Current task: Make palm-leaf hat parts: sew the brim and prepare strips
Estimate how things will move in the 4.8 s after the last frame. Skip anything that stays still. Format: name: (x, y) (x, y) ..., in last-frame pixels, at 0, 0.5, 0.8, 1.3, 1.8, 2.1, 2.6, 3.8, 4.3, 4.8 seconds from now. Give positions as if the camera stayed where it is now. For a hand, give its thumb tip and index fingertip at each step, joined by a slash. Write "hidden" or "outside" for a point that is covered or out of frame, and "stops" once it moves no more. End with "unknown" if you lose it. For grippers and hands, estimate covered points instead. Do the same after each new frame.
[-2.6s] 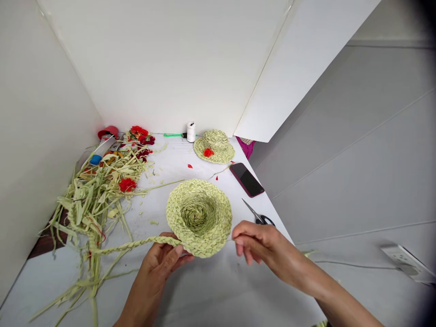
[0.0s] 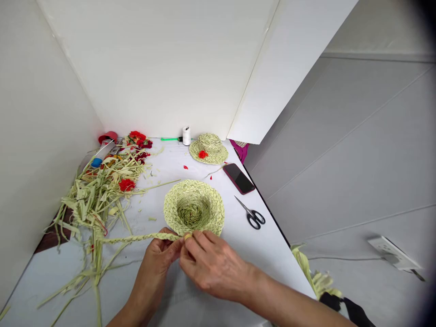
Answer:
sewing needle with white thread: (186, 242) hidden hidden hidden hidden (275, 227) (215, 230) (194, 227) (195, 227) (192, 232)
left hand: (187, 240)/(181, 243) (188, 238)/(185, 242) (188, 237)/(184, 242) (190, 239)/(185, 244) (191, 238)/(184, 243) (178, 238)/(181, 242) (182, 236)/(186, 236) stops

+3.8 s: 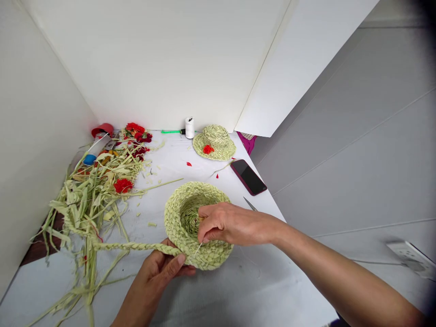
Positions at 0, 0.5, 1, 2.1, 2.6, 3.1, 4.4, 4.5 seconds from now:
woven palm-leaf hat with trailing braid: (196, 223) (197, 224) (198, 224) (202, 229) stops
sewing needle with white thread: (200, 244) (201, 243) (198, 249) hidden hidden hidden (214, 256) (214, 256)
left hand: (189, 250)/(193, 247) (187, 251)/(191, 250) (188, 251)/(192, 248) (195, 264)/(197, 261) (199, 264)/(199, 260) (208, 267)/(204, 263) (202, 264)/(201, 254) (202, 264)/(201, 254)
right hand: (207, 238)/(206, 248) (207, 236)/(205, 247) (199, 249)/(198, 252) unknown

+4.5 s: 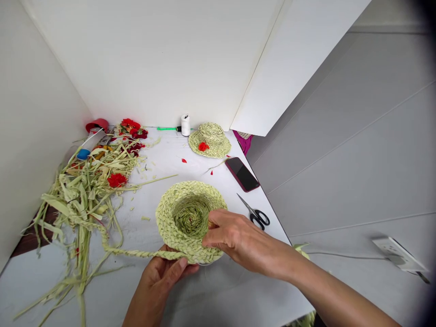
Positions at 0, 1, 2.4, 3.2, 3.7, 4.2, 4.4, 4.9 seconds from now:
sewing needle with white thread: (203, 245) (200, 248) (186, 261) hidden hidden hidden (221, 253) (203, 245)
left hand: (191, 253)/(192, 245) (191, 250)/(191, 242) (188, 253)/(192, 247) (188, 260)/(191, 257) (186, 253)/(184, 257) (187, 259)/(191, 259) (189, 257)/(193, 256) (190, 257)/(194, 254)
right hand: (218, 237)/(226, 254) (203, 245)/(201, 251) (203, 267)/(193, 265) outside unknown

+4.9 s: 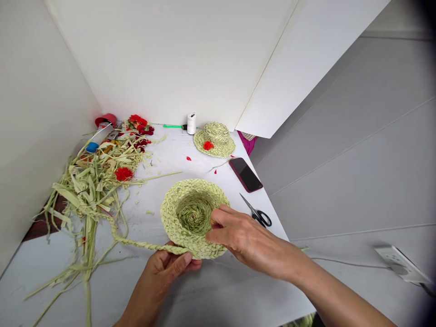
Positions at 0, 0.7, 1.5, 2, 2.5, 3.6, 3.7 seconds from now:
left hand: (194, 251)/(198, 248) (192, 248)/(196, 248) (195, 251)/(198, 248) (197, 250)/(197, 260) (198, 257)/(200, 256) (195, 252)/(199, 252) (194, 251)/(199, 253)
right hand: (228, 232)/(225, 250) (203, 236)/(202, 242) outside/(185, 326) unknown

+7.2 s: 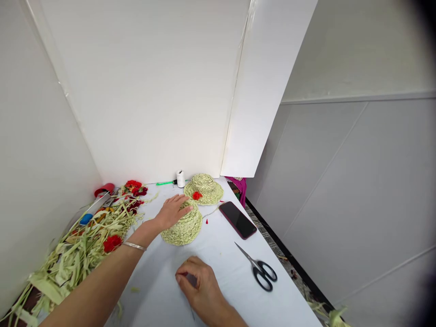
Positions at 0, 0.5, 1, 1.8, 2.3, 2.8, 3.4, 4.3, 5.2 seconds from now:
woven palm-leaf hat with trailing braid: (182, 224) (180, 221) (180, 221) (182, 218) (184, 222) (181, 216) (184, 210) (192, 214) (183, 208)
right hand: (181, 278)/(176, 283) (187, 266)/(185, 277) (188, 262)/(188, 271) (146, 227)/(143, 218) (160, 206)/(162, 202) unknown

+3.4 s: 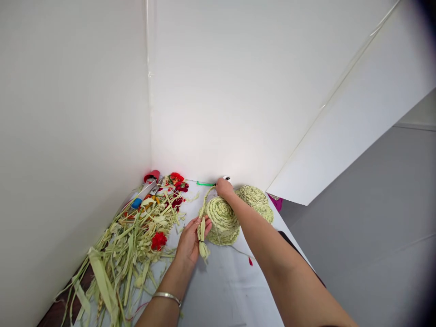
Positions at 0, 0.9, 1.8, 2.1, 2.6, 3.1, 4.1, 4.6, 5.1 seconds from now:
woven palm-leaf hat with trailing braid: (222, 221) (231, 229) (226, 221) (227, 221) (228, 223) (224, 226) (226, 223) (222, 221) (235, 217)
left hand: (201, 221)/(202, 218) (214, 227)/(210, 229) (207, 219)/(207, 213) (207, 219)/(208, 214) (211, 221)/(210, 215) (212, 223)/(210, 218) (206, 223)/(206, 219) (203, 226)/(202, 223) (209, 230)/(207, 225)
right hand: (214, 187)/(217, 185) (210, 198)/(212, 197) unknown

